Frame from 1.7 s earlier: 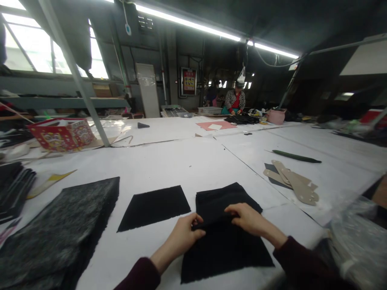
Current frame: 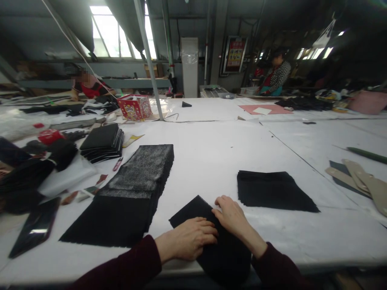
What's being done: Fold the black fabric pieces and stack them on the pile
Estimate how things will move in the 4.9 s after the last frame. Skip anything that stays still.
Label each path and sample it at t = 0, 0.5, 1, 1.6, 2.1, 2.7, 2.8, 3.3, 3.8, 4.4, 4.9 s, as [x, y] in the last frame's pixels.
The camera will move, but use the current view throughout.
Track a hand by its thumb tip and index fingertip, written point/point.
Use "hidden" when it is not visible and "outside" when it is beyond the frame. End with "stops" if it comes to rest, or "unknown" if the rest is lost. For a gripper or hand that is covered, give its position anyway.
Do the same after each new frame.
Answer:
black fabric piece: [215, 239] [208, 237] [205, 232] [203, 228] stops
left hand: [206, 250]/[219, 249] [199, 216]/[205, 214] [196, 207]/[203, 197] [194, 204]/[200, 195] [194, 204]/[200, 195] [194, 205]/[200, 195] [194, 205]/[198, 194] [194, 205]/[197, 202] [193, 205]/[201, 196] [194, 204]/[200, 195] [194, 203]/[196, 192]
right hand: [217, 209]/[217, 208] [211, 206]/[209, 201] [208, 204]/[202, 198] [205, 205]/[199, 199] [205, 205]/[199, 199] [204, 205]/[199, 199] [204, 205]/[200, 199] [206, 203]/[202, 196] [204, 205]/[199, 198] stops

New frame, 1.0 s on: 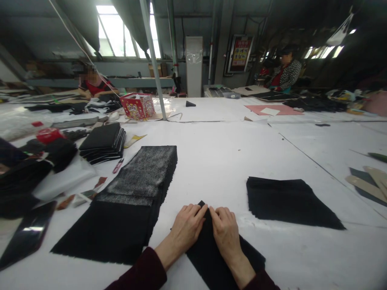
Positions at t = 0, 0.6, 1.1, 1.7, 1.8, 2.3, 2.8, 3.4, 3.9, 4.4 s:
black fabric piece: [213, 251] [210, 245] [210, 243] [209, 243] [209, 243] [210, 242] [209, 242] [209, 242] [209, 242] [212, 251]
left hand: [202, 219]/[209, 207] [200, 215]/[206, 205] [200, 215]/[206, 204] [199, 216]/[206, 204] [199, 216]/[204, 203] [199, 216]/[203, 212] [199, 216]/[207, 205] [200, 215]/[206, 205] [199, 214]/[202, 201] [196, 217]/[205, 207]

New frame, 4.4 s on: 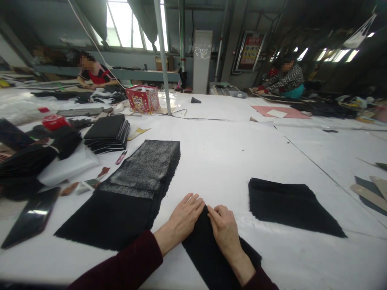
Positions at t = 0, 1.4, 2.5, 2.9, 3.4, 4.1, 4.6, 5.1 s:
black fabric piece: [212, 248] [225, 267] [238, 272] [240, 278] [243, 282] [245, 281] [240, 277] [289, 258]
left hand: [198, 213]/[206, 205] [205, 219]/[218, 212] [216, 230]/[232, 225] [221, 236]/[238, 231] [226, 244]/[249, 242] [226, 245]/[247, 240] [215, 220]/[216, 217] [242, 225]/[244, 222]
right hand: [212, 214]/[207, 208] [230, 228]/[222, 223] [249, 250]/[239, 240] [256, 257]/[244, 246] [264, 266]/[251, 253] [259, 267]/[249, 247] [263, 264]/[255, 255] [289, 247]/[275, 228]

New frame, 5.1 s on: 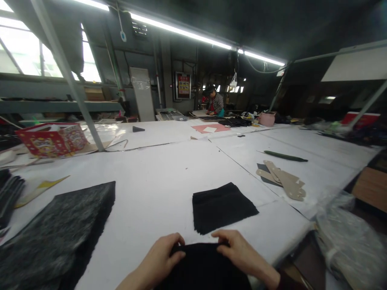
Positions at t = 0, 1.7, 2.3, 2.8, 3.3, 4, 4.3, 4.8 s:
black fabric piece: [203, 268] [223, 205] stops
left hand: [181, 253]/[184, 248] outside outside unknown
right hand: [222, 248]/[212, 236] [164, 247]/[161, 244] outside outside outside [150, 251]/[148, 251] [150, 255]/[144, 251] [149, 259]/[142, 250]

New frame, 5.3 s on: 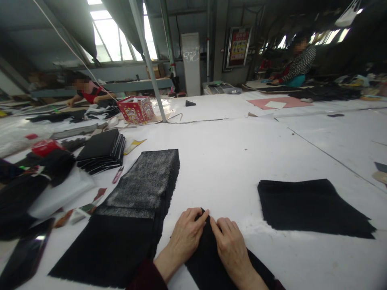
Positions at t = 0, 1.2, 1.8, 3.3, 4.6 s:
black fabric piece: [213, 258] [220, 274] [226, 289] outside outside
left hand: [201, 223]/[210, 211] [199, 229]/[212, 217] [206, 236]/[220, 224] [228, 257]/[247, 250] [211, 243]/[228, 236]
right hand: [219, 230]/[210, 218] [224, 235]/[215, 225] [236, 250]/[227, 238] [267, 281]/[256, 264] outside/[266, 278]

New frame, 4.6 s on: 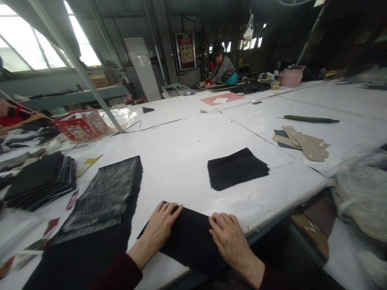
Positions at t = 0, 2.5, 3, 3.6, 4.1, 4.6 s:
black fabric piece: [189, 238] [234, 169] stops
black fabric piece: [79, 259] [69, 272] [95, 263] [128, 250] [183, 237] [178, 236]
left hand: [171, 217]/[185, 207] [95, 247]/[102, 243] unknown
right hand: [213, 229]/[208, 221] [120, 236]/[110, 243] [117, 233]/[113, 239] [147, 202]/[148, 213] [176, 207]/[175, 206] [176, 211]/[169, 207]

